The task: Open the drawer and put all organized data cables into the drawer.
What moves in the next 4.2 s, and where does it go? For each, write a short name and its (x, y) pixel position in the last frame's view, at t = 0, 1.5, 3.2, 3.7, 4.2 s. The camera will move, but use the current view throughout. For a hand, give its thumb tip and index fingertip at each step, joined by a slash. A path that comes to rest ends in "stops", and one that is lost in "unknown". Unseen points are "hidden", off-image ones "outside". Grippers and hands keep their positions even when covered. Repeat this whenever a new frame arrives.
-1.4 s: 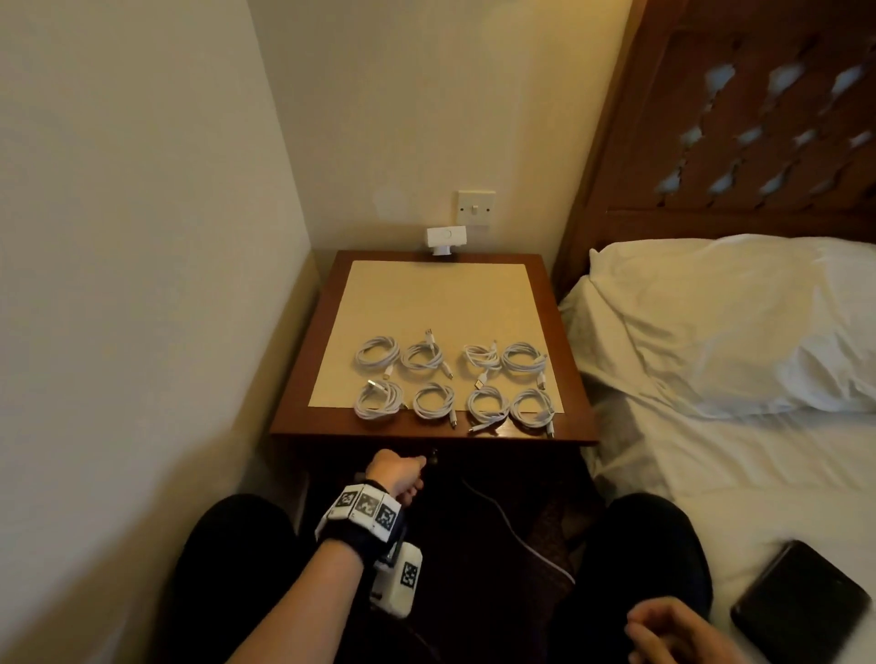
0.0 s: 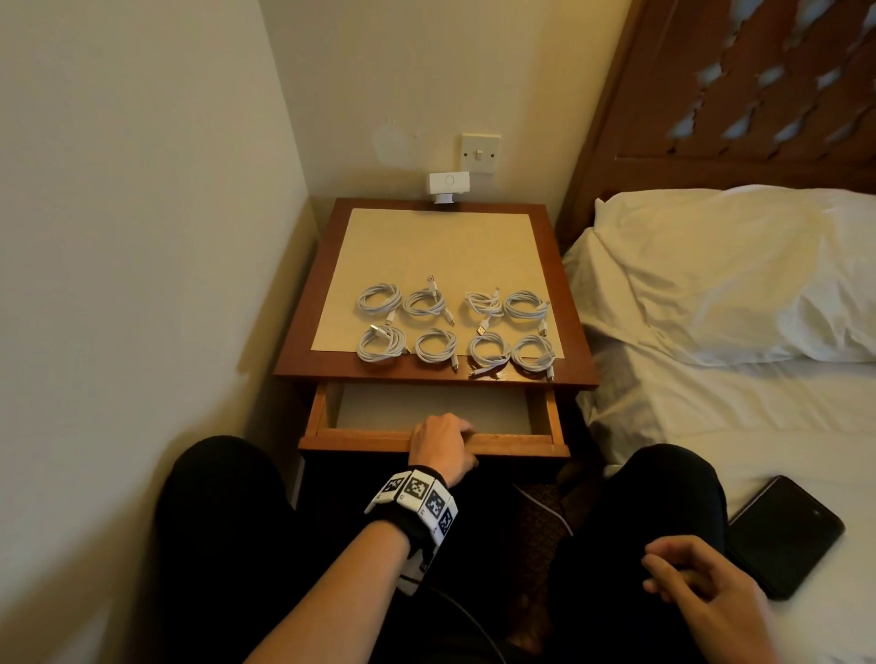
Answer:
wooden drawer: (433, 424) (430, 489) stops
coiled white cable: (534, 355) (535, 351) (523, 528) stops
coiled white cable: (526, 308) (526, 308) (526, 308) (545, 328) (571, 354)
left hand: (478, 458)/(474, 430) (534, 353)/(543, 380) (547, 338)/(551, 364) unknown
right hand: (669, 592)/(640, 555) (637, 563)/(639, 557) (636, 562)/(637, 554) unknown

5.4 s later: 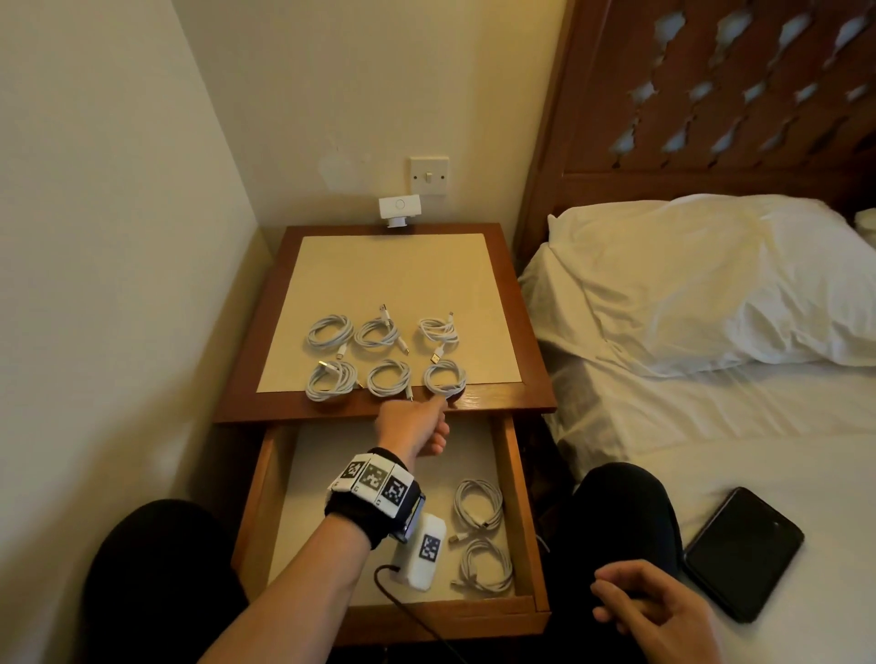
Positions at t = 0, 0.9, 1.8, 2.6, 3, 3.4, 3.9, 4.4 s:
coiled white cable: (443, 379) (451, 437) (438, 562) stops
coiled white cable: (438, 331) (438, 331) (438, 331) (438, 332) (460, 407) (429, 499) stops
left hand: (443, 404)/(444, 422) (432, 448)/(435, 465) (436, 538)/(412, 534) (438, 331)/(449, 336) (453, 405)/(450, 420) (409, 502)/(414, 520) (399, 451)/(405, 461) (389, 391)/(395, 405)
right hand: (597, 594)/(597, 585) (597, 590)/(596, 582) (596, 592)/(595, 579) (652, 570)/(653, 581) (601, 594)/(605, 592) (615, 617)/(595, 578) (600, 604)/(589, 582) (599, 604)/(590, 580)

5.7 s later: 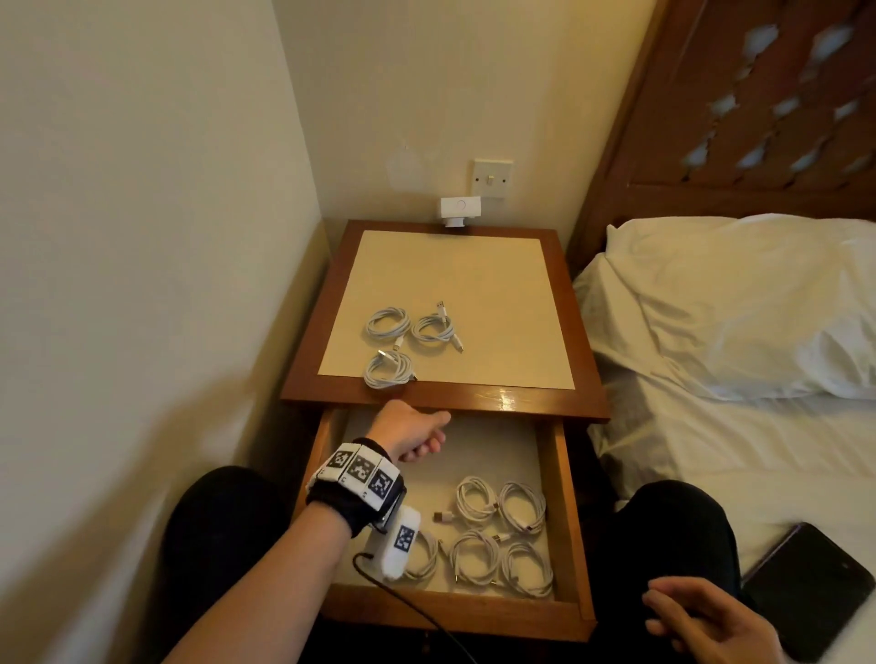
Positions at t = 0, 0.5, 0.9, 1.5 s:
coiled white cable: (434, 329) (430, 380) (428, 420) (423, 480)

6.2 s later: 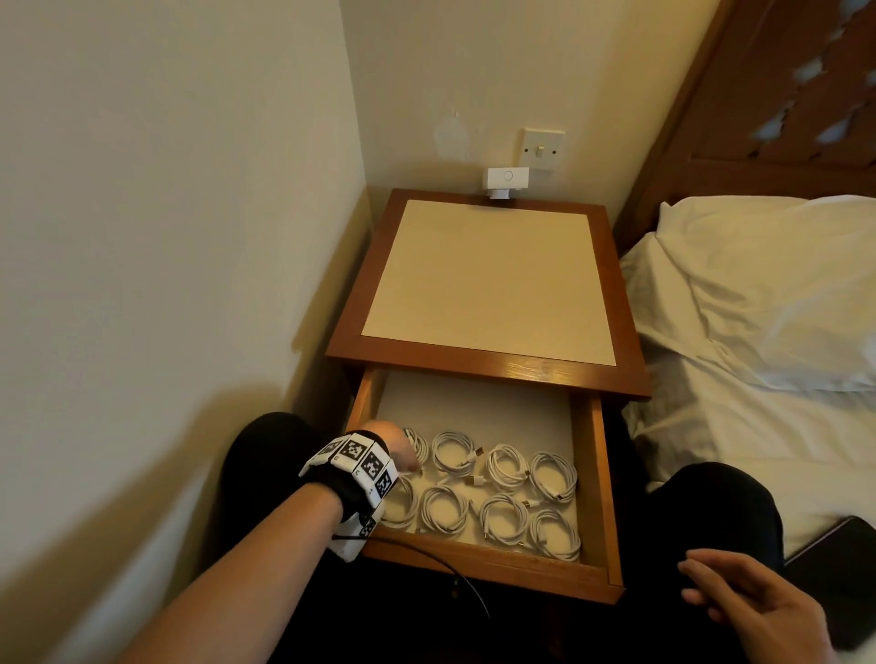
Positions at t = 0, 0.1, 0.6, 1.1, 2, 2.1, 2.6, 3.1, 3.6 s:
wooden drawer: (479, 486) (479, 486) (473, 483) (477, 471) (477, 416) (476, 416) (474, 414) (477, 390) (479, 383)
coiled white cable: (412, 448) (413, 437) (417, 395) (417, 395) (417, 395) (417, 395) (417, 395) hidden hidden
left hand: (426, 469)/(399, 471) (459, 480)/(430, 486) (468, 588)/(487, 545) (477, 546)/(491, 527) (476, 408)/(471, 424) (467, 437)/(464, 454) (459, 453)/(464, 456) (473, 404)/(471, 406) (474, 392)/(481, 399)
right hand: (695, 583)/(680, 558) (691, 582)/(680, 560) (727, 621)/(689, 567) (726, 621)/(689, 565) (719, 608)/(685, 564) (723, 617)/(684, 564) (721, 614)/(685, 563) (686, 581)/(681, 564) (693, 582)/(681, 561)

